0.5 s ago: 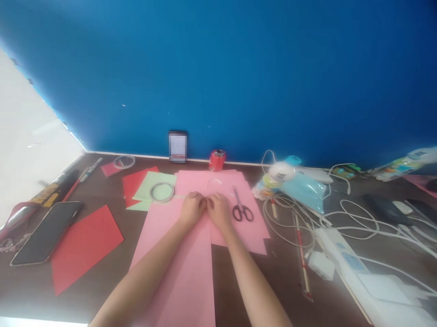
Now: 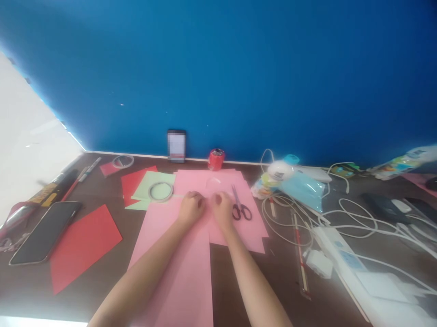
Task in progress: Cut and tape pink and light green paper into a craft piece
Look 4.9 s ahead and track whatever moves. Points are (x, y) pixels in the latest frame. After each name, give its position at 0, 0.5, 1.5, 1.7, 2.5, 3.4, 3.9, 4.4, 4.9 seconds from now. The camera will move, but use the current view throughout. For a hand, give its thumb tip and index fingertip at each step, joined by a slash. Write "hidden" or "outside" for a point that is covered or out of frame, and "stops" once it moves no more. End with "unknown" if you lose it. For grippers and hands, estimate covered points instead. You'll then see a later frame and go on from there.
large pink paper sheet: (175, 257) (175, 259) (174, 262) (175, 263) (175, 259) (174, 257) (183, 248) (184, 249) (180, 246)
thin white tape roll: (160, 191) (160, 191) (160, 191) (160, 191) (160, 191) (160, 191) (160, 191) (160, 191) (147, 185)
left hand: (201, 200)/(205, 203) (209, 208)/(209, 202) (182, 198)/(188, 188) (179, 195)/(185, 188) (191, 195)/(198, 188) (159, 190)/(167, 185) (162, 185)/(165, 180) (170, 191)/(175, 183) (161, 189)/(164, 180)
right hand: (216, 195)/(212, 197) (217, 194)/(214, 196) (211, 200)/(209, 200) (210, 199)/(210, 200) (210, 197)/(210, 193) (211, 196)/(209, 192) (219, 194)/(216, 191) (203, 204)/(196, 191) (198, 205)/(196, 193)

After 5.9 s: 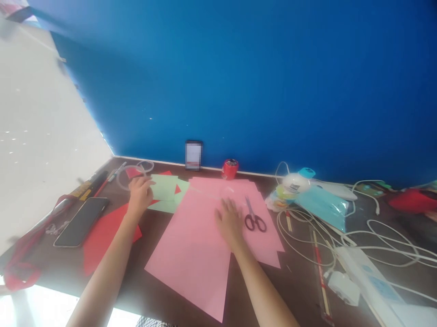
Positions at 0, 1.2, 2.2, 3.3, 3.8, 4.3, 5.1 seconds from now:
large pink paper sheet: (198, 241) (187, 219) (179, 219) stops
light green paper sheet: (164, 188) (149, 185) (188, 202) (171, 206) (171, 198) (169, 193) (143, 189)
thin white tape roll: (130, 177) (123, 187) stops
black-handled scissors: (253, 216) (253, 216) (253, 216) (249, 208) (250, 210) (248, 207) (233, 204)
left hand: (148, 188)/(156, 185) (159, 195)/(163, 191) (194, 225)/(205, 220) (170, 201)/(174, 193) (168, 197)/(169, 192) (162, 199)/(165, 188) (143, 194)/(141, 185)
right hand: (219, 210)/(222, 199) (217, 213)/(227, 205) (208, 210)/(208, 205) (243, 213)/(242, 207) (251, 216)/(252, 212) (252, 215)/(252, 209) (230, 211)/(228, 208)

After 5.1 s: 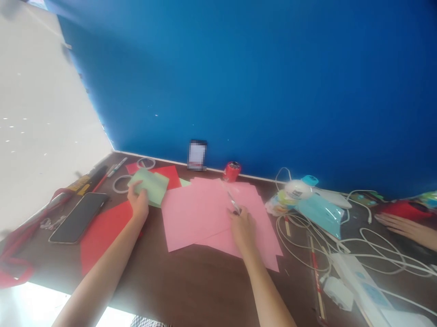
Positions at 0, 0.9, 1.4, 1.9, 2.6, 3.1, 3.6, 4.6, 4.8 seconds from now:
light green paper sheet: (150, 187) (179, 207) (182, 214) (184, 227) (201, 228) (195, 230) stops
black-handled scissors: (235, 206) (229, 208) (227, 206) (222, 208) stops
left hand: (145, 191)/(144, 183) (174, 200)/(171, 187) (175, 197)/(178, 193) (180, 206)/(186, 203) (183, 205)/(185, 199) (181, 204)/(183, 203) (186, 206)/(188, 207) (188, 209)/(188, 211) (187, 209)/(187, 212)
right hand: (232, 213)/(230, 210) (234, 215)/(230, 209) (233, 213)/(232, 210) (221, 213)/(219, 213) (216, 212)/(214, 215) (214, 214)/(210, 209) (213, 216)/(208, 217) (209, 214)/(210, 213) (209, 213)/(209, 213)

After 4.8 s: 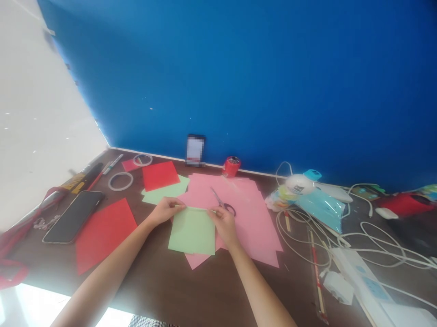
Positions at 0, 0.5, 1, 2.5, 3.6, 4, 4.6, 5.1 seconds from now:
light green paper sheet: (193, 231) (194, 236) (192, 248) (186, 232) (183, 231) (181, 232) (184, 241) (184, 245)
left hand: (185, 206)/(185, 209) (189, 211)/(189, 214) (193, 220)/(195, 223) (179, 196)/(184, 207) (181, 199)/(181, 206) (181, 198)/(178, 208) (188, 207)/(187, 213) (187, 206)/(190, 213)
right hand: (208, 210)/(207, 210) (207, 212)/(206, 213) (197, 220)/(196, 223) (207, 214)/(207, 220) (206, 215)/(204, 219) (205, 217)/(204, 222) (203, 220)/(200, 223) (202, 220)/(202, 228)

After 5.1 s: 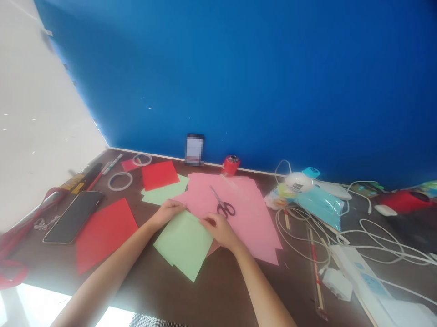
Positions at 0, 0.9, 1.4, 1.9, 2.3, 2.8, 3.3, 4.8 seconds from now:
light green paper sheet: (184, 243) (183, 228) (183, 233) (182, 233) (180, 234) (180, 235) (181, 239) (189, 245)
left hand: (186, 205)/(190, 212) (179, 197)/(179, 206) (185, 206)/(185, 209) (187, 207)/(187, 203) (186, 208)/(186, 208) (186, 209)/(185, 209) (187, 211)/(186, 213) (196, 219)/(198, 221)
right hand: (201, 219)/(202, 227) (207, 215)/(203, 217) (204, 217)/(201, 222) (202, 218)/(201, 222) (205, 215)/(203, 223) (204, 217)/(202, 222) (203, 217)/(202, 222) (200, 219)/(198, 222)

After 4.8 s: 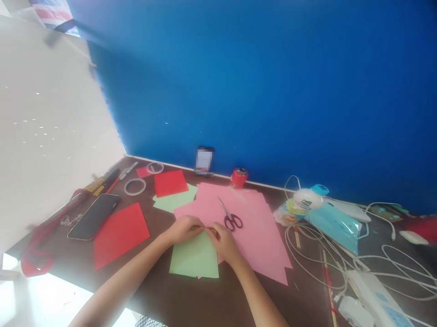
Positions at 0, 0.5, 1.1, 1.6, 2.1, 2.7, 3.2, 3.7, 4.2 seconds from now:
light green paper sheet: (195, 253) (197, 250) (197, 237) (196, 220) (197, 223) (192, 228) (194, 224) (200, 226) hidden
black-handled scissors: (229, 216) (229, 216) (229, 216) (228, 215) (226, 214) (228, 215) (232, 220) (232, 210) (221, 213)
left hand: (203, 228)/(205, 231) (200, 224)/(197, 228) (189, 206)/(183, 218) (191, 210)/(191, 213) (191, 212)/(192, 213) (210, 246)/(218, 230) (215, 230)/(209, 208) (218, 236)/(213, 208) unknown
right hand: (208, 228)/(205, 231) (212, 225)/(210, 230) (219, 220)/(217, 222) (230, 215)/(227, 217) (228, 217)/(226, 214) (228, 218)/(227, 218) (237, 227)/(239, 230) (227, 217)/(227, 216) (219, 220)/(219, 221)

